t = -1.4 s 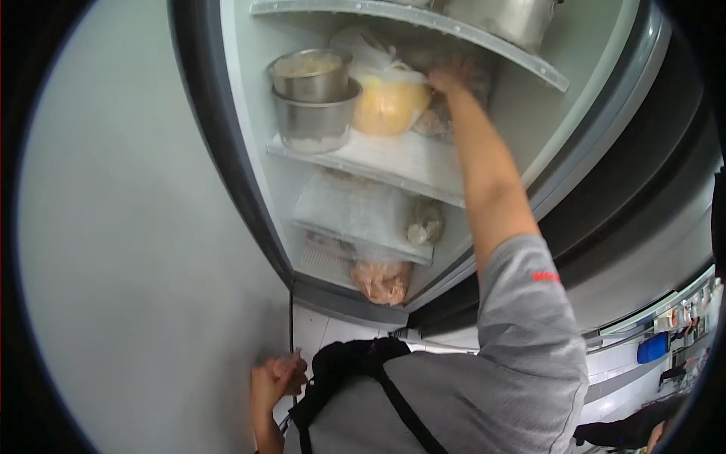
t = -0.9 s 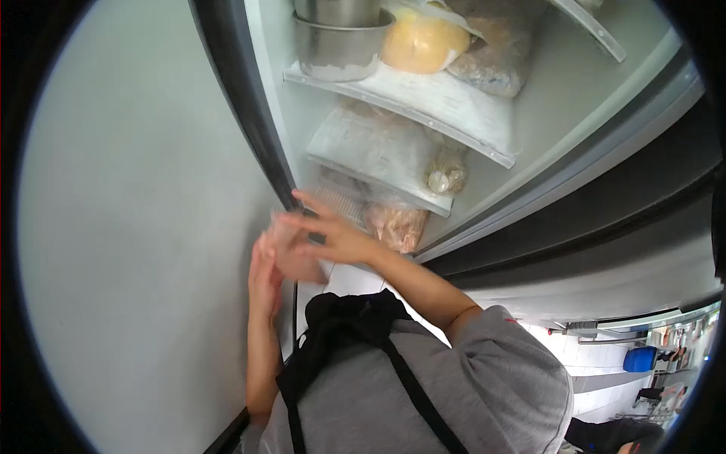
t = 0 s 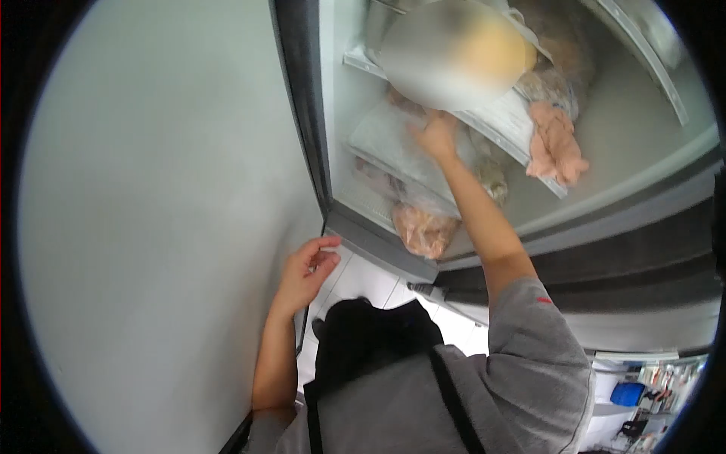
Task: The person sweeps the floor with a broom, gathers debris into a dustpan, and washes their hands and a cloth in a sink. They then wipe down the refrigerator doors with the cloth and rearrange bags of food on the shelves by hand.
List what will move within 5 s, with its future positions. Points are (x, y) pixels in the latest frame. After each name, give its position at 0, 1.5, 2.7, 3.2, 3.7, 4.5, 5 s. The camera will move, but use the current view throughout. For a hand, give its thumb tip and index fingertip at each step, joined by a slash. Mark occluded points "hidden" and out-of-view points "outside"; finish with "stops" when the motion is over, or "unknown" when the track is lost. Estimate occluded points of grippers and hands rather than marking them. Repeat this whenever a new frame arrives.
large plastic bag of brown food: (417, 110) (432, 146) (366, 285) (357, 292) (353, 296) (349, 311) (346, 311)
plastic bag of green vegetables: (491, 174) (491, 174) (462, 179) (463, 179) (463, 179) (478, 187) (490, 167)
small plastic bag of pale food: hidden hidden (484, 153) (502, 145) (521, 127) hidden hidden
left hand: (334, 255)/(335, 239) (455, 151)/(445, 124) (361, 280)/(356, 282) (353, 288)/(349, 289) (352, 296)/(348, 296) (344, 308)/(341, 309) (343, 311)/(340, 310)
right hand: (411, 118)/(422, 100) (431, 205)/(428, 181) (454, 198)/(459, 192) (503, 128)/(498, 121) (500, 109)/(518, 104) (459, 192)/(489, 175) (491, 129)/(504, 118)

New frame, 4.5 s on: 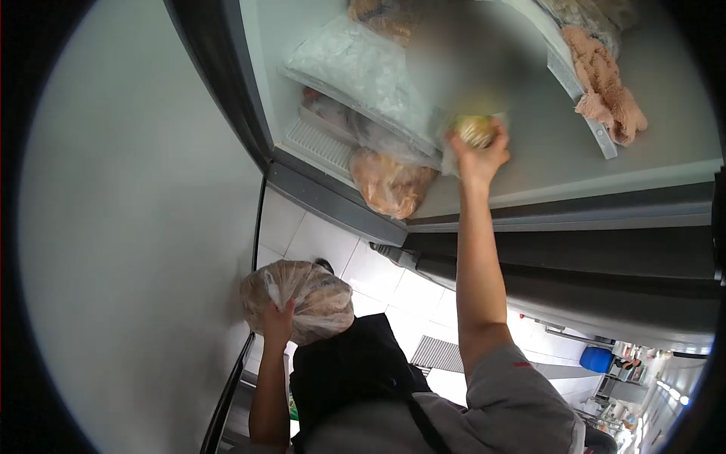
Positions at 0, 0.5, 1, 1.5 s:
plastic bag of green vegetables: (476, 128) (489, 104) (498, 86) (498, 86)
right hand: (450, 133)/(493, 113) (486, 61)/(504, 50) (382, 104)/(391, 85) (394, 173)/(419, 166)

